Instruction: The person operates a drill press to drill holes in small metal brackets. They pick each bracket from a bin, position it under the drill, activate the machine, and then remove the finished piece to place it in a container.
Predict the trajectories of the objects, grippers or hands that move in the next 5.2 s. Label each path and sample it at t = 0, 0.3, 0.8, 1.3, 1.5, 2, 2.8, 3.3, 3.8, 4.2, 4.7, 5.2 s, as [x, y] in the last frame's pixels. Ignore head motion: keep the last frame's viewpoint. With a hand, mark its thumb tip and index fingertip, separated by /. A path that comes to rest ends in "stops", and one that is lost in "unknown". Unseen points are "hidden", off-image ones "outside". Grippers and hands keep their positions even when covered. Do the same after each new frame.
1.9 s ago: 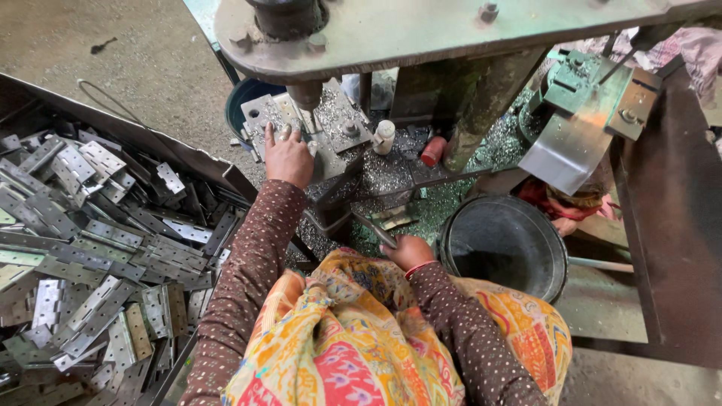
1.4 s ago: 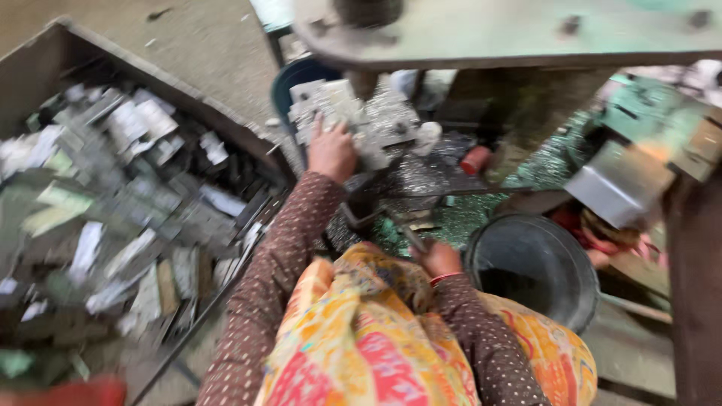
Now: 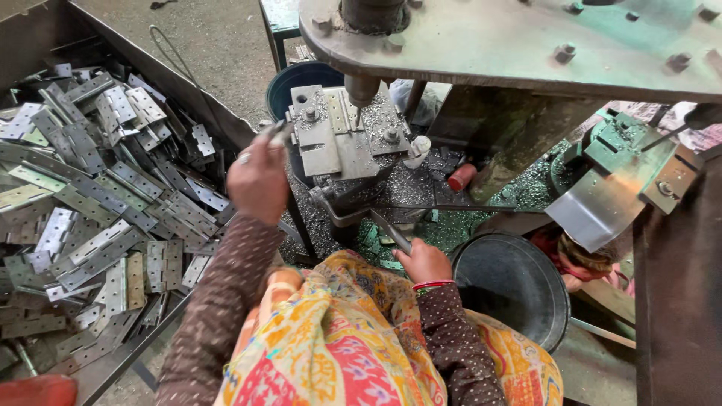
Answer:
small steel hinge: [343, 112] [343, 112] [343, 112] [343, 112] [343, 112] [338, 98] hidden hidden hidden hidden hidden hidden
small steel hinge: [276, 133] [339, 155] [353, 153] [350, 148] [350, 144] [349, 133] [348, 119] [337, 120] [355, 155] [352, 161] [334, 147] [353, 145]
left hand: [283, 144]/[272, 132] [337, 184]/[328, 155] [353, 178]/[346, 167] [348, 172]/[344, 163] [348, 169]/[344, 156] [349, 162]/[344, 166] [353, 155]/[345, 159] [342, 150]/[339, 155] [362, 189]/[356, 181] [361, 167]/[358, 164] [328, 158]/[313, 134] [360, 173]/[347, 161]

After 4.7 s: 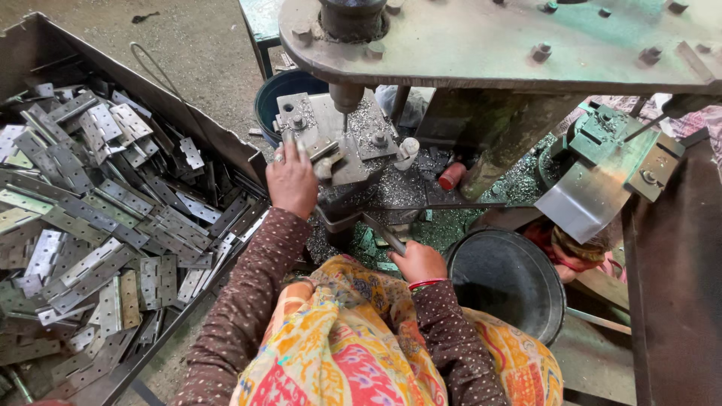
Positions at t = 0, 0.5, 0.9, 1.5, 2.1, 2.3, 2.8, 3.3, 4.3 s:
small steel hinge: [322, 153] [340, 151] [336, 148] [339, 138] [335, 127] [335, 129] [327, 114] stops
left hand: [317, 165]/[300, 141] [349, 178]/[336, 167] [340, 173]/[334, 165] [345, 167]/[337, 168] [339, 166]/[333, 167] [336, 166]/[336, 167] [337, 178]/[332, 170] [193, 270]/[171, 254] [221, 217]/[211, 211]

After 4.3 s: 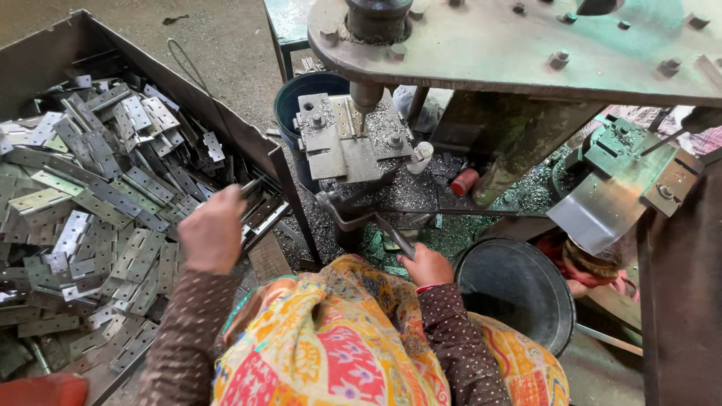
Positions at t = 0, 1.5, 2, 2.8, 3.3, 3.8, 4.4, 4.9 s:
small steel hinge: [350, 117] [350, 117] [350, 117] [347, 93] [344, 95] hidden hidden hidden
small steel hinge: [246, 191] [358, 144] [360, 138] [359, 129] [356, 125] [356, 124] [347, 117] [368, 167]
left hand: [242, 204]/[234, 197] [358, 167]/[352, 165] [361, 166]/[354, 162] [357, 161]/[353, 158] [354, 159]/[350, 160] [359, 158]/[352, 160] [351, 148]/[348, 154] [358, 188]/[359, 171]

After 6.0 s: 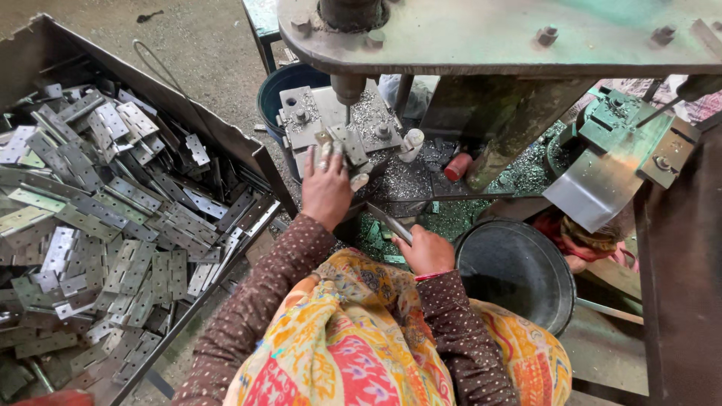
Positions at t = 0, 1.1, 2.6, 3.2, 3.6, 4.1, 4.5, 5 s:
small steel hinge: [342, 145] [340, 146] [334, 117] [327, 110] stops
left hand: [343, 177]/[341, 161] [343, 174]/[339, 175] [340, 153]/[337, 162] [297, 163]/[309, 172] [296, 187]/[316, 186] [295, 216]/[286, 211] [220, 227]/[218, 221] [215, 219]/[225, 204]
right hand: [395, 239]/[415, 242] [397, 250]/[411, 248] [395, 245]/[410, 243] [388, 251]/[408, 254] [392, 244]/[407, 242] [394, 233]/[413, 230] [400, 230]/[418, 227] [398, 237]/[416, 235]

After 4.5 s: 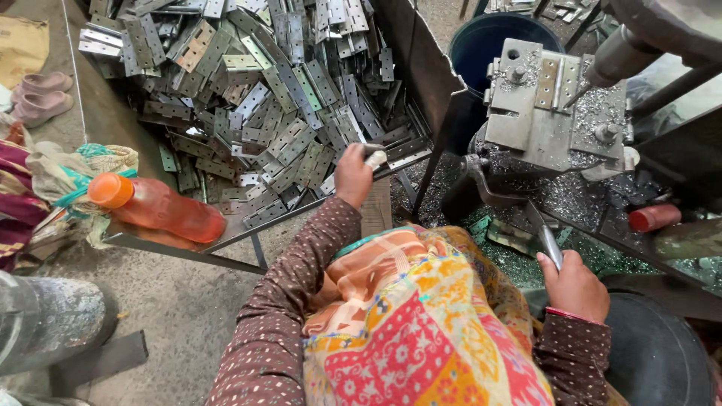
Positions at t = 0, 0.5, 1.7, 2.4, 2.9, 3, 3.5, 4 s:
metal drill press lever handle: [544, 235] [542, 242] [541, 244] [572, 224] [587, 235] stops
left hand: [374, 156]/[375, 150] [399, 150]/[413, 141] [460, 206]/[492, 193] [479, 246]/[534, 246] [470, 257]/[530, 268] [475, 259]/[534, 271] [502, 299]/[539, 274] [484, 285]/[542, 273]
right hand: [542, 254]/[563, 263] [538, 261]/[558, 271] [536, 261]/[555, 271] [555, 263]/[579, 247] [522, 279]/[527, 256] [522, 280]/[529, 257] [526, 282]/[545, 264] [538, 281]/[545, 271]

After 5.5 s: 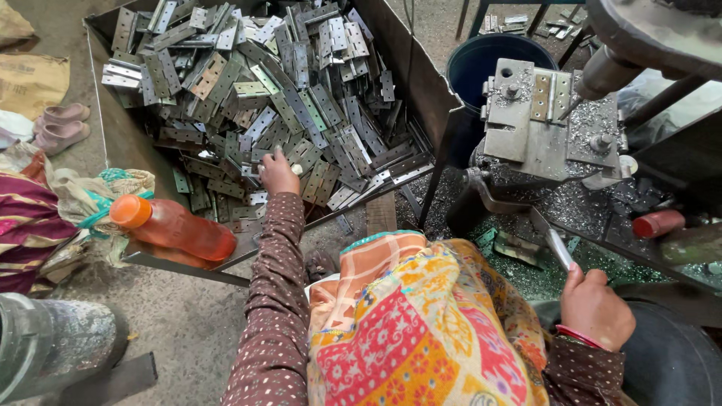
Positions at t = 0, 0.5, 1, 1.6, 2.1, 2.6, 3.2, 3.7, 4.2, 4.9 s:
metal drill press lever handle: [553, 240] [551, 244] [554, 254] [551, 255] [552, 256] [525, 259] [526, 261] [532, 248] [536, 246] [536, 254]
small steel hinge: hidden [299, 162] [409, 128] [526, 152] [541, 150] [540, 146] [546, 132] [545, 121] [546, 117] [543, 142]
left hand: [288, 166]/[278, 148] [290, 164]/[290, 159] [397, 140]/[396, 131] [507, 182]/[510, 146] [526, 175]/[525, 161] [524, 177]/[518, 167] [538, 161]/[527, 157] [533, 146]/[519, 152] [527, 152]/[522, 154] [530, 176]/[510, 181]
right hand: [577, 267]/[589, 297] [571, 267]/[586, 297] [566, 274]/[582, 299] [563, 273]/[575, 295] [550, 275]/[569, 294] [516, 282]/[530, 293] [520, 279]/[538, 287] [532, 276]/[545, 283] [528, 271]/[547, 284] [531, 277]/[551, 289]

